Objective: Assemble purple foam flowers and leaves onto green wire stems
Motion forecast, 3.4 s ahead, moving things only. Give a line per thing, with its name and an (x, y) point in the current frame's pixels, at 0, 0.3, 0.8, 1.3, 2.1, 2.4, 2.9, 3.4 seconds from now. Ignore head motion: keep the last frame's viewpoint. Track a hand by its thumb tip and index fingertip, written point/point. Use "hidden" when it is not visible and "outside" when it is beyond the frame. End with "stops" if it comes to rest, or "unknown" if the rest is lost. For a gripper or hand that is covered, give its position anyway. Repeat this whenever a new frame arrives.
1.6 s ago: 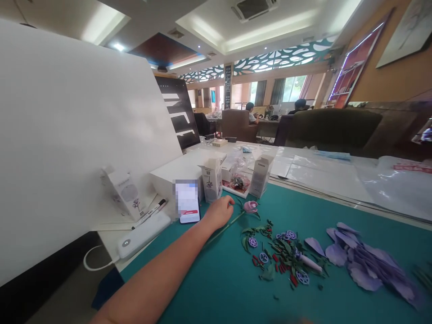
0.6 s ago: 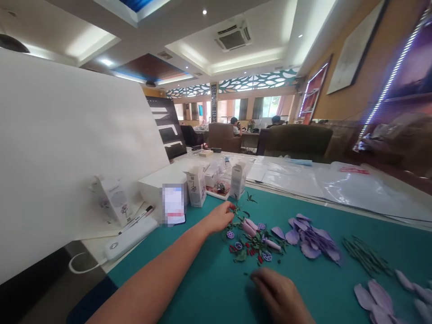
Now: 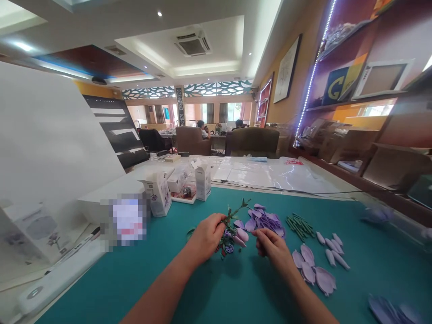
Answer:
green stem with pale pink bud: (229, 217) (218, 209) (170, 222) (168, 224) (180, 223) stops
pale lilac cone-shaped flower core: (239, 241) (239, 241) (239, 241) (239, 241) (239, 241) (238, 234) (241, 223) (252, 239)
left hand: (224, 222)/(230, 222) (212, 212)/(218, 212) (188, 216)/(190, 214) (183, 217)/(185, 217) (231, 231)/(233, 230) (233, 233)/(232, 235) (245, 230)/(244, 225) (257, 245)/(257, 243)
right hand: (257, 229)/(252, 236) (253, 232)/(249, 239) (250, 236)/(248, 242) (249, 237)/(246, 243) (255, 236)/(250, 237) (253, 237)/(248, 238) (255, 233)/(248, 233) (252, 236)/(248, 238)

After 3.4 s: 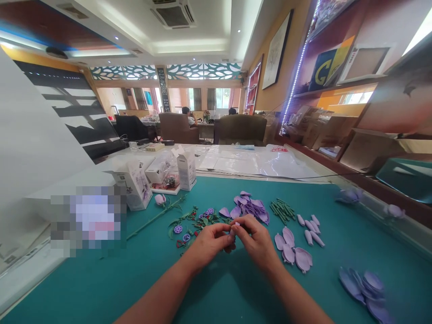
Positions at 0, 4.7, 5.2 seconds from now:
pale lilac cone-shaped flower core: (234, 229) (239, 241) (241, 243)
left hand: (239, 236)/(239, 232) (241, 252)/(239, 246) (243, 251)/(240, 246)

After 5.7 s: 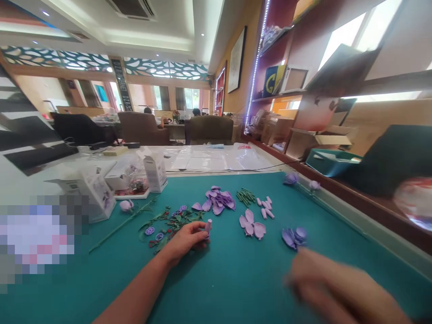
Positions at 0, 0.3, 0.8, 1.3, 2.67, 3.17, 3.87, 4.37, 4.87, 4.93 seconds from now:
pale lilac cone-shaped flower core: (209, 226) (209, 227) (208, 225) (208, 223) (197, 214) stops
purple petal: hidden hidden (297, 233) (302, 216) (210, 216) (202, 221) stops
left hand: (211, 233)/(210, 230) (211, 231)/(211, 229) (212, 230)/(210, 229) (210, 232)/(210, 227) (200, 221)/(203, 216) (199, 217)/(202, 213) stops
right hand: (293, 289)/(291, 294) (318, 230)/(308, 228) (304, 236)/(296, 235) (298, 222)/(296, 221) (212, 225)/(213, 221) (208, 223)/(205, 222) (206, 224)/(203, 224) stops

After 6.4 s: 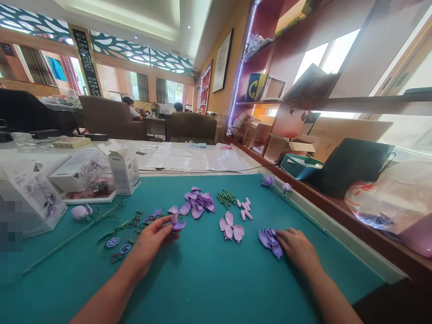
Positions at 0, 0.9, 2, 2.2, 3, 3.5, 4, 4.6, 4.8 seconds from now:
pale lilac cone-shaped flower core: (174, 218) (176, 220) (173, 223) (175, 224) (174, 227) (180, 228) (181, 225) (182, 231) (181, 230)
purple petal: (179, 226) (179, 229) (164, 233) (166, 233) (166, 235) (172, 236) (173, 228) (179, 232) (178, 232)
purple petal: (273, 233) (278, 225) (183, 230) (181, 229) (180, 231) (181, 235) (184, 233) (182, 235) (180, 235)
left hand: (177, 222)/(176, 217) (178, 226)/(179, 221) (179, 235)/(181, 224) (179, 236)/(182, 228) (178, 240)/(181, 233) (181, 243)/(184, 235) (180, 234)/(181, 230) (188, 239)/(189, 230) (186, 240)/(187, 232)
right hand: (278, 237)/(274, 234) (275, 230)/(277, 232) (186, 230)/(184, 232) (186, 230)/(183, 234) (186, 231)/(184, 236) (181, 241)/(184, 240) (183, 243)/(184, 235) (181, 245)/(181, 240) (181, 244)/(182, 239)

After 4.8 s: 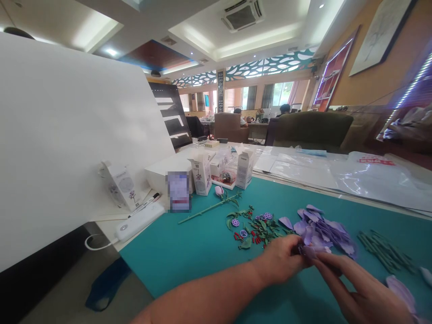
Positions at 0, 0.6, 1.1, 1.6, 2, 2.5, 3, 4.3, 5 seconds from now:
pale lilac cone-shaped flower core: (306, 248) (305, 245) (310, 234) (312, 239) (311, 239) (300, 236) (298, 230) (303, 235) (307, 237)
purple petal: (301, 247) (300, 246) (309, 225) (312, 228) (309, 229) (297, 228) (289, 223) (294, 232) (298, 235)
purple petal: (308, 254) (307, 251) (302, 235) (301, 236) (301, 240) (293, 238) (292, 232) (303, 225) (306, 227)
purple petal: hidden hidden hidden outside outside outside (341, 251) (312, 247) (312, 247)
left hand: (316, 265)/(314, 255) (311, 262)/(313, 252) (320, 251)/(313, 247) (325, 254)/(318, 248) (319, 257)/(314, 252) (310, 252)/(302, 248) (308, 245)/(300, 242) (312, 247)/(305, 247) (313, 247)/(306, 251)
right hand: (317, 268)/(313, 260) (322, 265)/(314, 255) outside outside outside unknown

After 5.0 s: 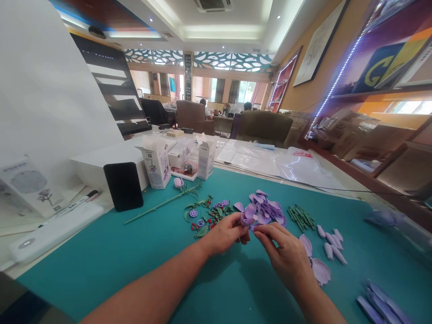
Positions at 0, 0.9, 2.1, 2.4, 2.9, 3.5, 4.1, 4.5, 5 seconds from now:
pale lilac cone-shaped flower core: (250, 220) (253, 223) (258, 231) (257, 228) (255, 226) (258, 235) (260, 234) (261, 234) (253, 222)
purple petal: (244, 219) (245, 221) (248, 228) (247, 226) (246, 225) (249, 228) (252, 231) (252, 231) (246, 222)
purple petal: (250, 211) (253, 213) (258, 219) (258, 220) (256, 220) hidden hidden hidden (254, 216)
purple petal: (254, 227) (258, 230) (260, 237) (258, 233) (256, 232) (259, 240) (261, 239) (262, 238) (254, 227)
left hand: (254, 227)/(249, 231) (258, 228)/(254, 232) (261, 237)/(262, 234) (259, 236)/(262, 233) (258, 233)/(261, 229) (247, 244)/(260, 240) (252, 239)/(261, 236) (252, 240)/(261, 235) (260, 228)/(259, 225)
right hand: (259, 232)/(253, 234) (257, 233)/(259, 226) (250, 242)/(261, 207) (252, 238)/(256, 211) (253, 237)/(254, 214) (254, 237)/(246, 227) (257, 235)/(249, 226) (257, 235)/(250, 226) (257, 233)/(260, 226)

